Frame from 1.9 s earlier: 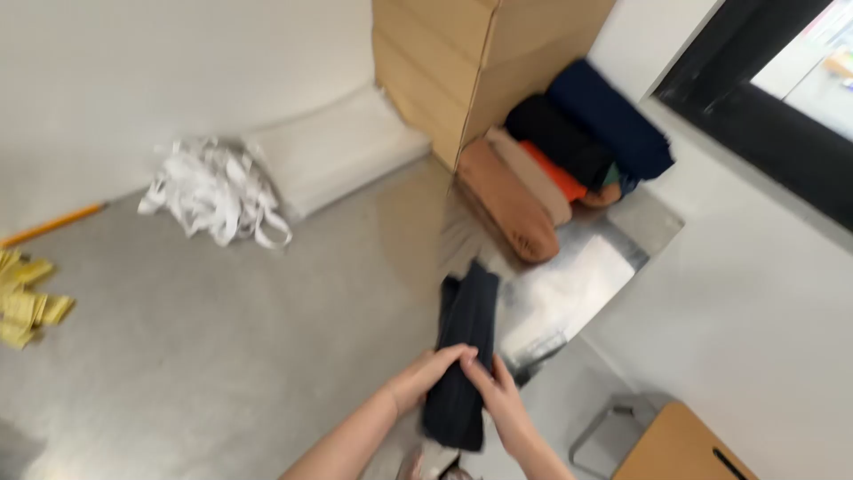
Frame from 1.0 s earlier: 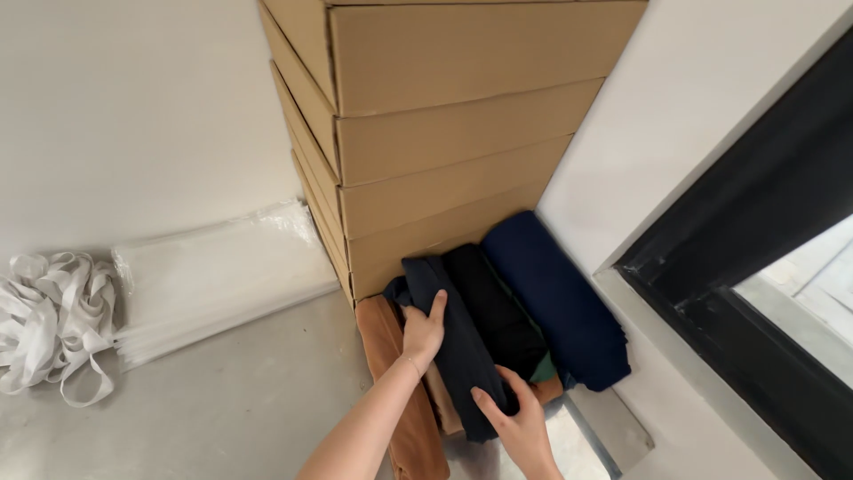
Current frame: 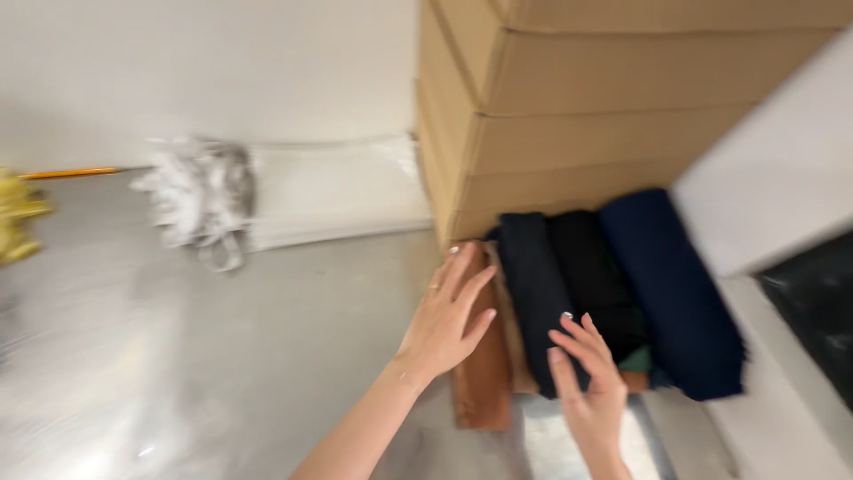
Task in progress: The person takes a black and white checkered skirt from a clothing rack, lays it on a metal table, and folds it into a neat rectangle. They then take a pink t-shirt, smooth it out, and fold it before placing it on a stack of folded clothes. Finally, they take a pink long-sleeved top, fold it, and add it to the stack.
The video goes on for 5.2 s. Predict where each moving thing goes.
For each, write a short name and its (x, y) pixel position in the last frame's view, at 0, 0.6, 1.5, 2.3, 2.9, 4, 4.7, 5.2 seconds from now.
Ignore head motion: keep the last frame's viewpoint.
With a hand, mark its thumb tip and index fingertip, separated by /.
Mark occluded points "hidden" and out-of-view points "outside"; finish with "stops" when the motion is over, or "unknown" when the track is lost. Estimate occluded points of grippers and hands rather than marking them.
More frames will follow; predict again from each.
left hand: (491, 309)/(491, 268) outside unknown
right hand: (556, 353)/(552, 334) outside unknown

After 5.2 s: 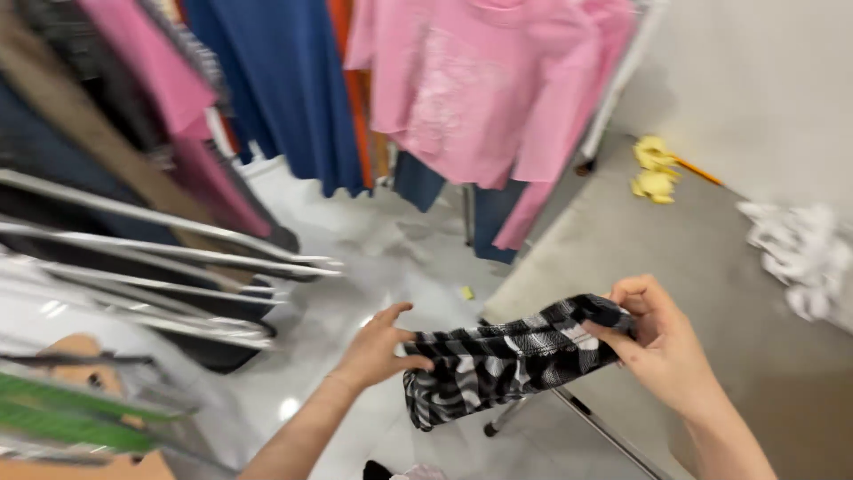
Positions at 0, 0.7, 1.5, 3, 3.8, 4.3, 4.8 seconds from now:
black and white checkered garment: (507, 360) outside outside outside outside outside outside
left hand: (430, 369)/(415, 350) (720, 468)/(717, 465) outside/(842, 461) outside outside outside outside
right hand: (586, 330)/(607, 311) outside outside outside outside outside outside

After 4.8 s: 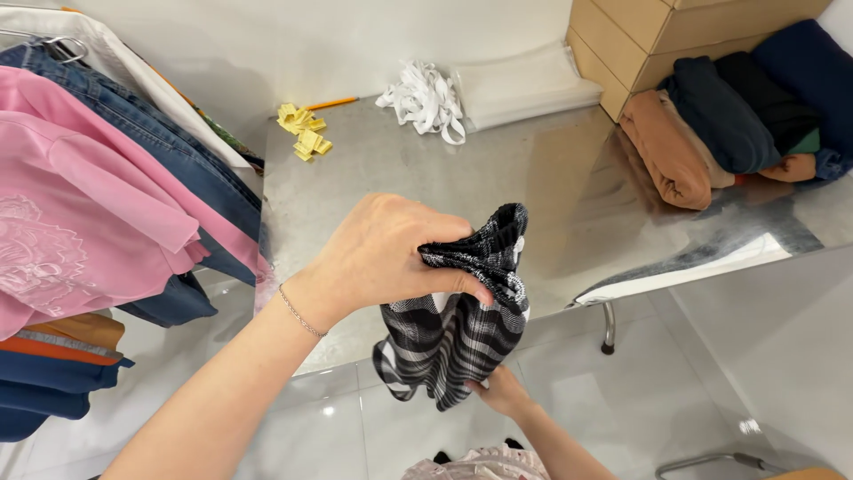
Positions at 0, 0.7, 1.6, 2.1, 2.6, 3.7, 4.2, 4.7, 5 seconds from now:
black and white checkered garment: (456, 327) (429, 276) (453, 264) (445, 260) (464, 253) (517, 220) (478, 264) (479, 243) (470, 243)
left hand: (492, 297)/(413, 248) (225, 247)/(209, 279) (454, 237)/(449, 210) (465, 235)/(462, 209) (460, 230)/(455, 210) (588, 215)/(596, 183) (564, 220)/(568, 208) (358, 259)/(334, 251) (325, 272)/(304, 267)
right hand: (467, 381)/(468, 370) (652, 246)/(644, 237) (506, 201)/(498, 190) (608, 333)/(635, 307) (712, 285)/(705, 272) (738, 227)/(734, 217) (699, 221)/(711, 219) (704, 189)/(714, 199) (661, 131)/(675, 130)

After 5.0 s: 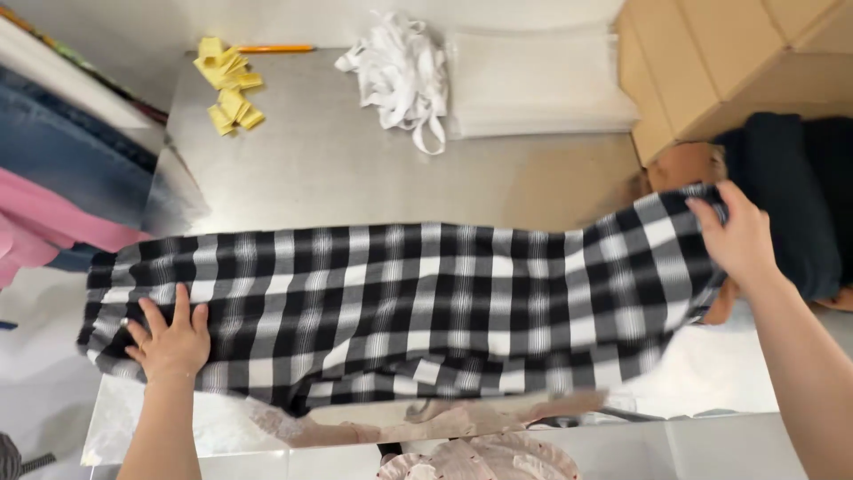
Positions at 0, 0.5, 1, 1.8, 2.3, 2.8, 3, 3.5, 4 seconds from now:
left hand: (203, 302)/(181, 286) (352, 391)/(331, 345) (249, 362)/(245, 327) (223, 388)/(216, 391) (242, 400)/(237, 395) (288, 240)/(291, 232) (316, 221)/(318, 213) (337, 217)/(328, 212) (334, 212)/(323, 217)
right hand: (693, 205)/(712, 208) (693, 339)/(689, 345) (638, 307)/(646, 302) (733, 297)/(753, 295) (670, 338)/(688, 344) (628, 227)/(618, 214) (619, 206)/(621, 196) (640, 210)/(658, 205) (628, 207)/(634, 216)

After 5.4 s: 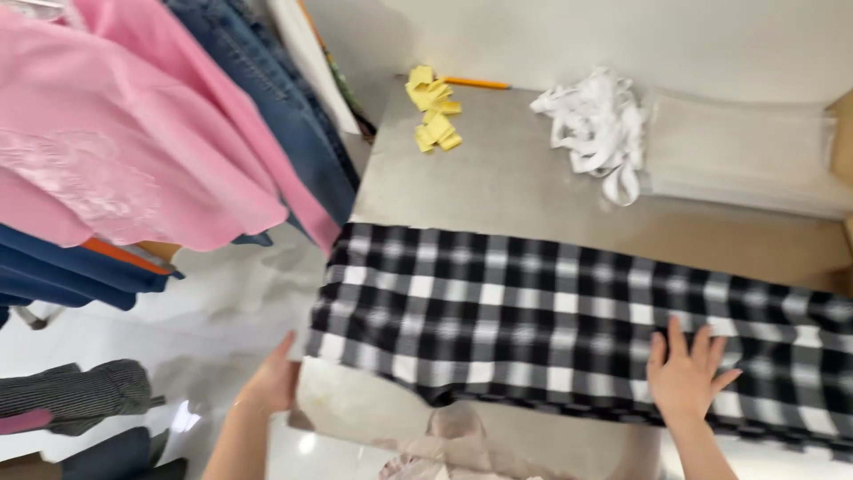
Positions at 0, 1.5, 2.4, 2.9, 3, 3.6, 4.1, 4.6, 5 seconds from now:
black and white checkered garment: (586, 331) (507, 318) (550, 303) (531, 290) (533, 300) (524, 301) (512, 303) (511, 298) (506, 307)
left hand: (294, 331)/(329, 368) (322, 290)/(309, 284) (353, 266)/(386, 257) (368, 269)/(381, 267) (363, 265)/(378, 265) (390, 239)/(385, 236) (352, 283)/(386, 289) (394, 241)/(391, 237) (370, 279)/(395, 308)
right hand: (654, 339)/(672, 318) (326, 254)/(349, 244) (382, 288)/(387, 282) (316, 313)/(354, 284) (331, 325)/(358, 293) (370, 349)/(390, 358) (339, 346)/(365, 318) (391, 359)/(402, 374) (398, 380)/(398, 401)

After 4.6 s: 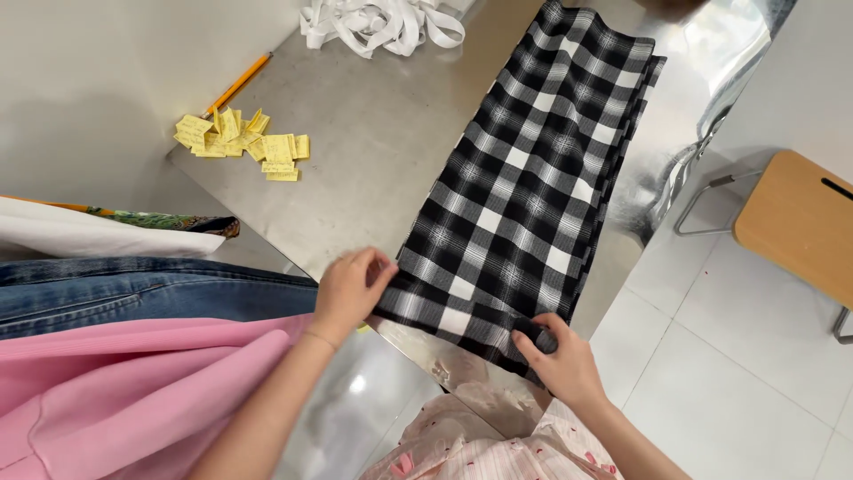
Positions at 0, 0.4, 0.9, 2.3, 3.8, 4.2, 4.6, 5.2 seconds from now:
black and white checkered garment: (522, 193) (520, 204) (520, 210) (495, 239) (532, 258) (526, 251) (520, 248) (539, 219)
left hand: (400, 273)/(391, 274) (419, 318)/(469, 306) (436, 314)/(446, 306) (450, 338)/(454, 307) (452, 273)/(488, 249) (465, 272)/(486, 258) (475, 278)/(516, 240) (497, 234)/(471, 234)
right hand: (517, 333)/(527, 330) (530, 336)/(543, 345) (479, 401)/(489, 339) (538, 337)/(542, 325) (540, 305)/(549, 278) (519, 335)/(532, 288) (538, 262)/(566, 251) (554, 235)/(555, 208)

